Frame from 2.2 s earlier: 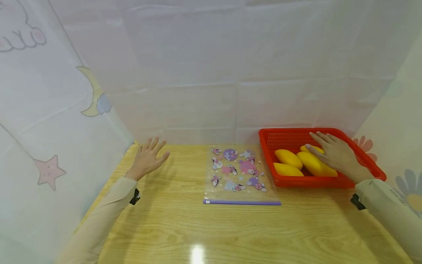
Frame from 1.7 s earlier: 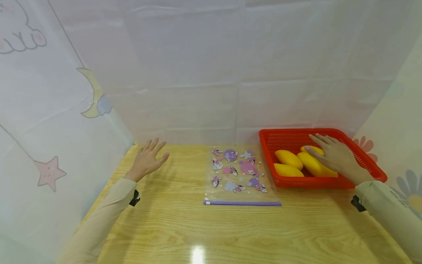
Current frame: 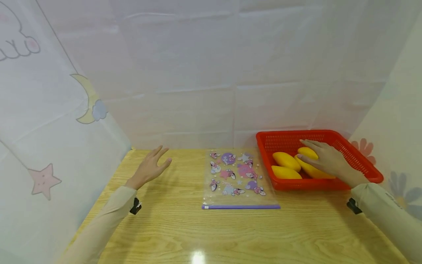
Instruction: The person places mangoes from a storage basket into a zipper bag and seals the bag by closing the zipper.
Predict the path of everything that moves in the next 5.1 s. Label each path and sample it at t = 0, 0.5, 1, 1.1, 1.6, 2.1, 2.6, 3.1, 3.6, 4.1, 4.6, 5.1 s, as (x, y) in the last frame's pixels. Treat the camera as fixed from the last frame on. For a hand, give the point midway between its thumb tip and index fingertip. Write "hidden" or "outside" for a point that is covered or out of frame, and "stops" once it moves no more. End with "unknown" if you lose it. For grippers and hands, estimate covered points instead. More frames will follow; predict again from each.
right hand: (306, 150) (305, 152) (302, 154) (301, 154) (299, 157) (298, 160) (296, 162) (295, 164) (294, 167) (292, 168) (291, 169) (290, 171)

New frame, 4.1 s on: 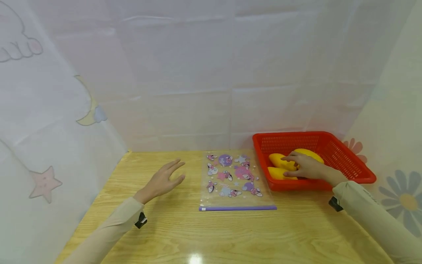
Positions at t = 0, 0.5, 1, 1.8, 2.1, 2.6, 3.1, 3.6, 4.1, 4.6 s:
left hand: (188, 171) (190, 173) (195, 176) (201, 183) (203, 185) (207, 190) (210, 194) (212, 197) (216, 200) (216, 201)

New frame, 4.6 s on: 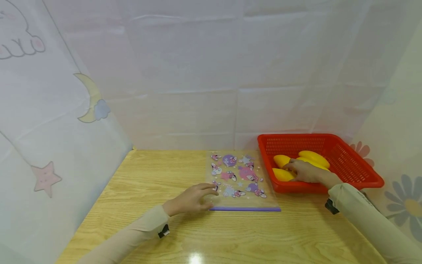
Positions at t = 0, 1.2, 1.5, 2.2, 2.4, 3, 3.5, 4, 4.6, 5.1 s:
left hand: (219, 201) (221, 212) (221, 214) (223, 208) (223, 207) (224, 208) (224, 208) (224, 206) (224, 199) (224, 198)
right hand: (290, 177) (290, 176) (290, 176) (289, 177) (289, 176) (292, 176) (291, 176) (293, 174) (294, 171) (296, 169)

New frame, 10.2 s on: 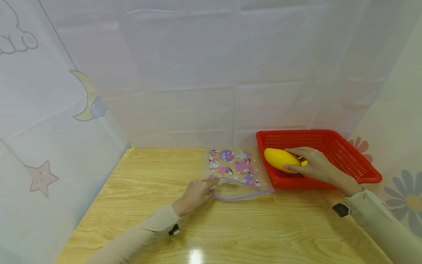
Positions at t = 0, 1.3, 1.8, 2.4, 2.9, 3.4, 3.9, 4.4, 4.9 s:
yellow mango: (282, 160) (275, 166) (271, 169) (266, 171) (261, 175) (257, 177) (254, 180) (251, 185) (246, 186)
right hand: (291, 159) (284, 166) (281, 169) (276, 173) (270, 176) (266, 178) (263, 181) (258, 185) (253, 186)

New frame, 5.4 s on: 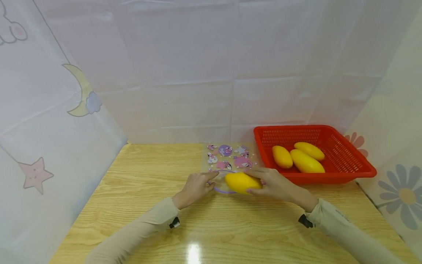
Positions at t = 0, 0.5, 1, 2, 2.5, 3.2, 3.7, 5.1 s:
yellow mango: (243, 183) (240, 184) (238, 185) (234, 187) (234, 188) (232, 183) stops
right hand: (250, 183) (247, 185) (244, 186) (239, 189) (240, 191) (240, 186) (239, 184) (247, 181)

